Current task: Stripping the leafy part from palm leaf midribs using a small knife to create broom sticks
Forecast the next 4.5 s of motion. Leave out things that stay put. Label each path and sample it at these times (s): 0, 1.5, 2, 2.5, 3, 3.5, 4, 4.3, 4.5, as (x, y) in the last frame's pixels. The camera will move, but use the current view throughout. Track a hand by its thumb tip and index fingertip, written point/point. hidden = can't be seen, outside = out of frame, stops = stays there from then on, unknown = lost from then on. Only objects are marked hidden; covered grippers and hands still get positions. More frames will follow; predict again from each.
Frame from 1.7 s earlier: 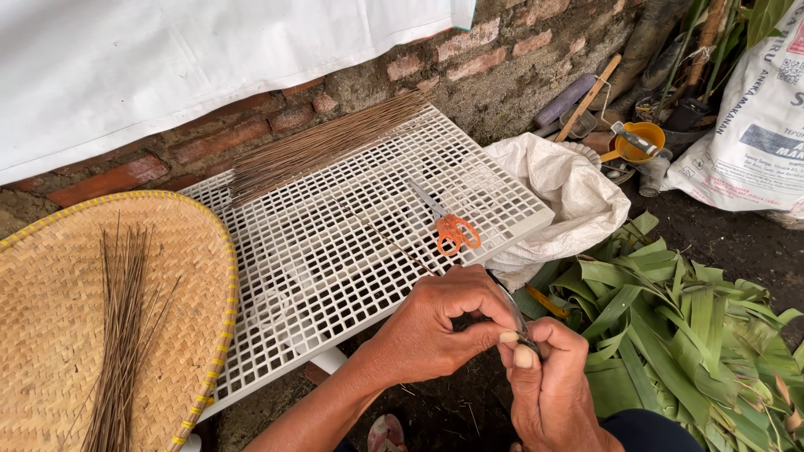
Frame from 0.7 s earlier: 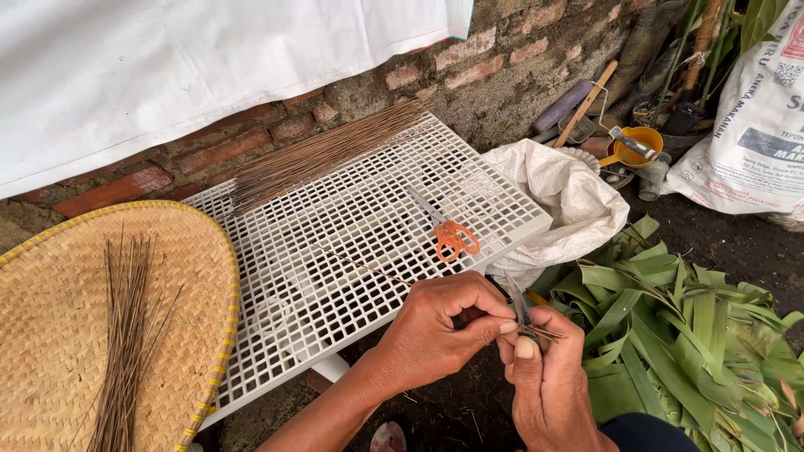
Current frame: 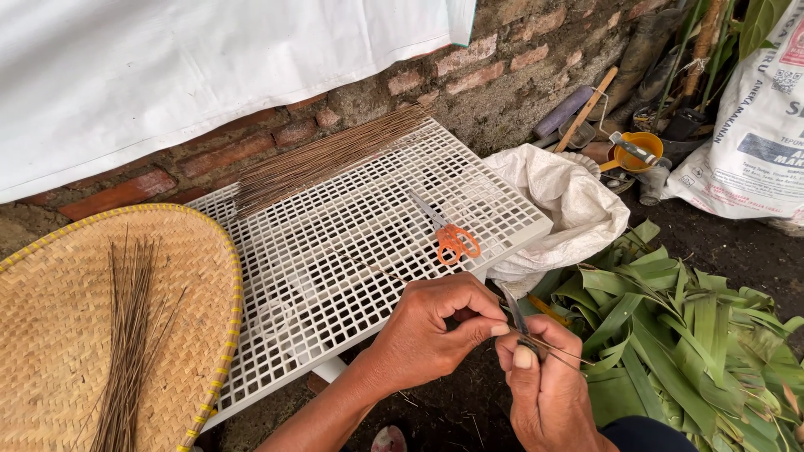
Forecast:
small black-handled knife: (523, 329) (520, 334) (517, 333) (530, 335) (528, 331) (514, 328) (508, 327) (517, 325) (502, 319)
thin brown palm midrib: (513, 330) (520, 338) (527, 343) (551, 345) (575, 345) (599, 339) (610, 331) (612, 338) (615, 328)
left hand: (502, 317)/(501, 323) (515, 329)/(509, 337) (499, 327)/(501, 337) (484, 312)/(479, 317) (487, 316)/(487, 310) (497, 317)/(493, 312) (496, 313)/(491, 313) (488, 305)/(486, 305) (494, 306)/(488, 309)
right hand: (523, 359)/(536, 322) (522, 358)/(534, 324) (519, 364)/(528, 322) (529, 364)/(539, 326) (529, 360)/(539, 322) (519, 352)/(521, 319) (513, 349)/(515, 321) (521, 352)/(526, 321) (509, 345)/(509, 327)

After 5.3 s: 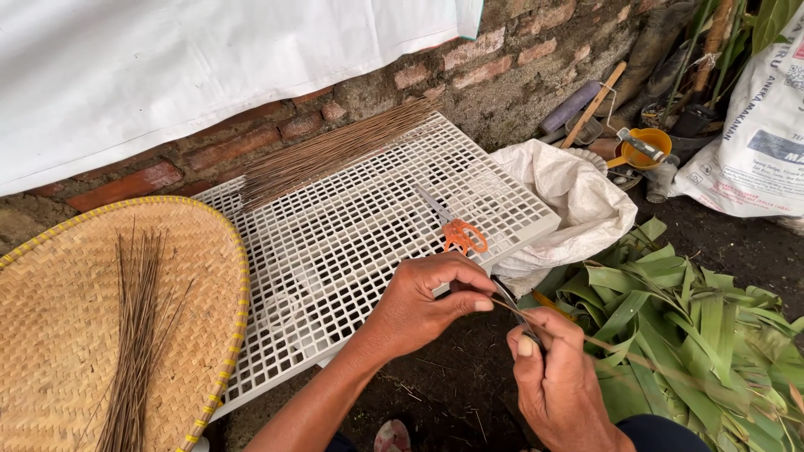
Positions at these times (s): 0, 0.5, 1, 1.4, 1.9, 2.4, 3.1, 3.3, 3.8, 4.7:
small black-handled knife: (523, 321) (508, 326) (506, 323) (516, 322) (516, 321) (511, 324) (513, 297) (509, 291) (497, 270) (525, 247)
thin brown palm midrib: (622, 354) (623, 349) (619, 351) (617, 345) (619, 322) (621, 321) (542, 350) (533, 352) (476, 363) (411, 359)
left hand: (495, 303)/(494, 294) (497, 311)/(491, 313) (494, 306)/(489, 306) (487, 301)/(481, 301) (488, 303)/(485, 301) (490, 306)/(487, 303) (495, 296)/(482, 267) (496, 287)/(497, 300) (488, 274)/(487, 296) (413, 244)/(420, 253)
right hand: (524, 346)/(532, 314) (511, 348)/(513, 316) (511, 348)/(513, 317) (520, 351)/(523, 320) (519, 347)/(524, 312) (511, 345)/(514, 312) (516, 315)/(532, 264) (497, 302)/(528, 253) (496, 291)/(515, 242) (517, 259)/(529, 245)

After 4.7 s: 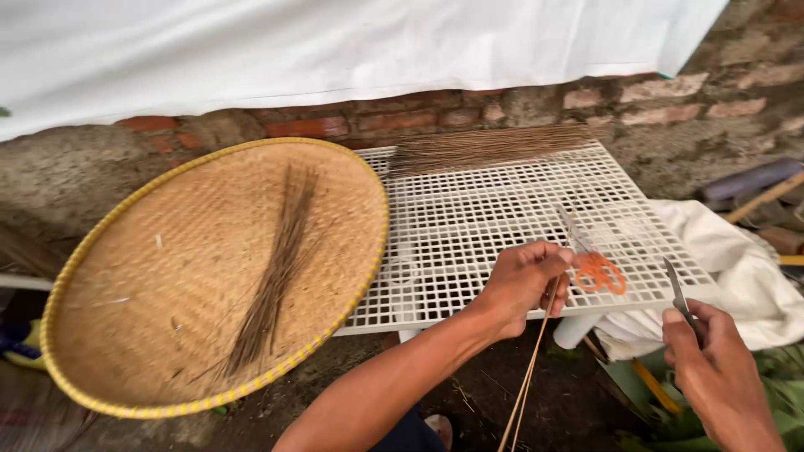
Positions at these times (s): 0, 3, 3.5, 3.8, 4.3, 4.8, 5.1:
small black-handled knife: (682, 305) hidden hidden hidden (718, 333) (647, 348) (700, 362)
thin brown palm midrib: hidden hidden hidden (481, 118) (473, 99) (505, 166) (537, 172)
left hand: (572, 257)/(576, 268) (460, 178)/(466, 170) (468, 168)/(475, 160) (478, 126)/(487, 124) (498, 141)/(494, 142) (513, 184)/(514, 186) (624, 254)/(589, 213)

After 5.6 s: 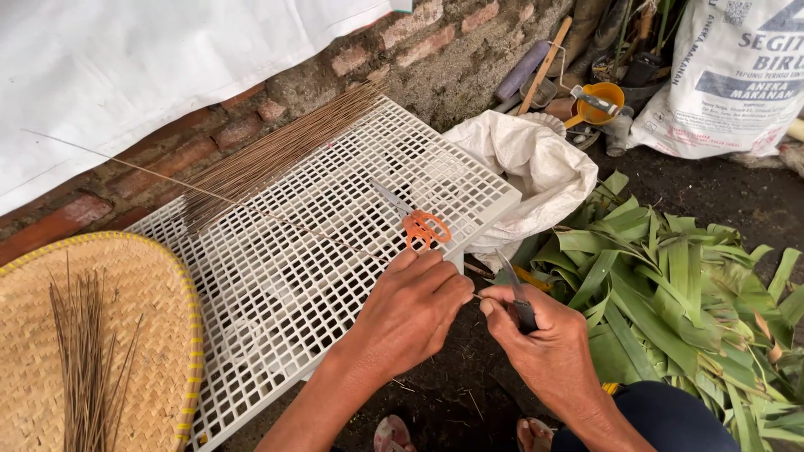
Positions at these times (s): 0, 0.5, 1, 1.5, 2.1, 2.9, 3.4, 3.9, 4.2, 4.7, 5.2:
small black-handled knife: (520, 298) (506, 294) (493, 283) (494, 325) (499, 319) (518, 269) (503, 261) (498, 270) (513, 278) (517, 287) (515, 304)
thin brown palm midrib: (270, 215) (259, 218) (266, 229) (308, 224) (327, 269) (307, 274) (246, 290) (244, 268) (273, 280) (295, 264) (344, 254)
left hand: (460, 293)/(458, 299) (463, 290)/(447, 306) (451, 291)/(453, 292) (452, 324)/(443, 338) (454, 321)/(450, 339) (464, 292)/(464, 284) (460, 280)/(460, 275) (463, 276)/(459, 273) (426, 257)/(433, 257) (430, 264)/(438, 280) (466, 296)/(476, 304)
right hand: (489, 305)/(483, 303) (484, 303)/(483, 311) (473, 293)/(473, 301) (465, 334)/(460, 335) (472, 338)/(465, 345) (494, 285)/(489, 286) (484, 269)/(484, 277) (482, 279)/(482, 287) (492, 286)/(488, 292) (512, 302)/(500, 286) (517, 326)/(497, 299)

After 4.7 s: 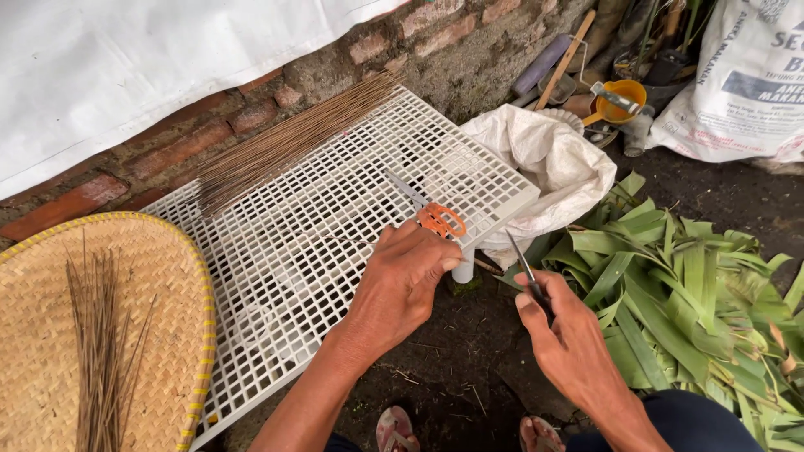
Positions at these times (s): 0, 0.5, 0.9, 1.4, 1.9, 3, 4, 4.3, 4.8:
small black-handled knife: (533, 282) (532, 300) (523, 309) (511, 320) (509, 321) (509, 334) (510, 329) (514, 330) (534, 322)
thin brown palm midrib: (314, 250) (364, 242) (385, 261) (392, 261) (403, 259) (408, 261) (414, 265) (413, 259) (391, 259)
left hand: (450, 256)/(456, 272) (486, 289)/(495, 298) (490, 300)/(490, 311) (492, 305)/(492, 317) (489, 308)/(489, 321) (491, 314)/(494, 328) (493, 313)/(490, 332) (501, 316)/(494, 340) (497, 309)/(502, 299)
right hand: (527, 298)/(515, 281) (534, 321)/(513, 294) (528, 332)/(516, 311) (521, 349)/(518, 317) (518, 347)/(517, 319) (513, 345)/(486, 335) (511, 342)/(508, 327) (515, 346)/(514, 334) (534, 344)/(540, 330)

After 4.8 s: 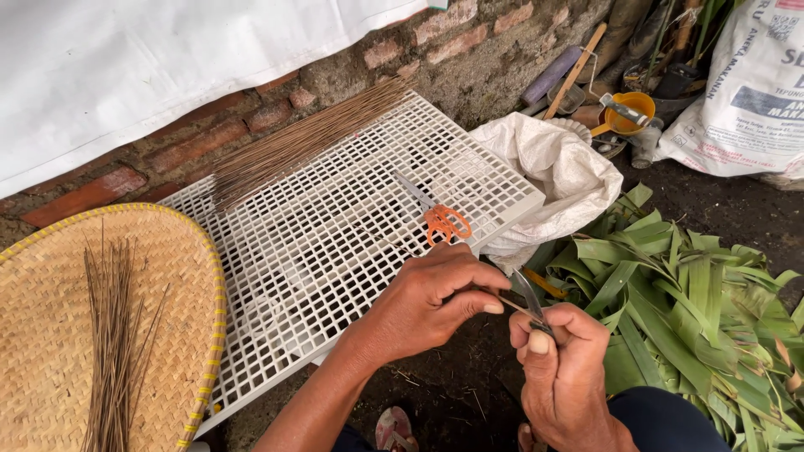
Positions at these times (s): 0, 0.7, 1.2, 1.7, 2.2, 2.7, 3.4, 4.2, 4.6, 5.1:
small black-handled knife: (538, 319) (512, 325) (534, 323) (518, 324) (525, 324) (521, 329) (502, 333) (584, 318) (591, 305) (589, 297)
thin brown palm midrib: (402, 251) (409, 261) (497, 304) (504, 315) (494, 307) (500, 317) (501, 335) (476, 279) (480, 271) (482, 276)
left hand: (502, 303)/(507, 294) (494, 305)/(501, 329) (484, 292)/(487, 300) (492, 299)/(492, 309) (481, 295)/(482, 300) (488, 309)/(492, 313) (486, 325)/(496, 327) (457, 271)/(467, 275) (456, 267)/(464, 267) (464, 271)/(469, 276)
right hand: (536, 340)/(543, 328) (512, 338)/(516, 319) (536, 347)/(549, 326) (514, 332)/(507, 339) (528, 344)/(532, 324) (524, 347)/(528, 328) (506, 344)/(501, 338) (565, 331)/(575, 308) (556, 310)/(564, 287) (547, 301)/(551, 296)

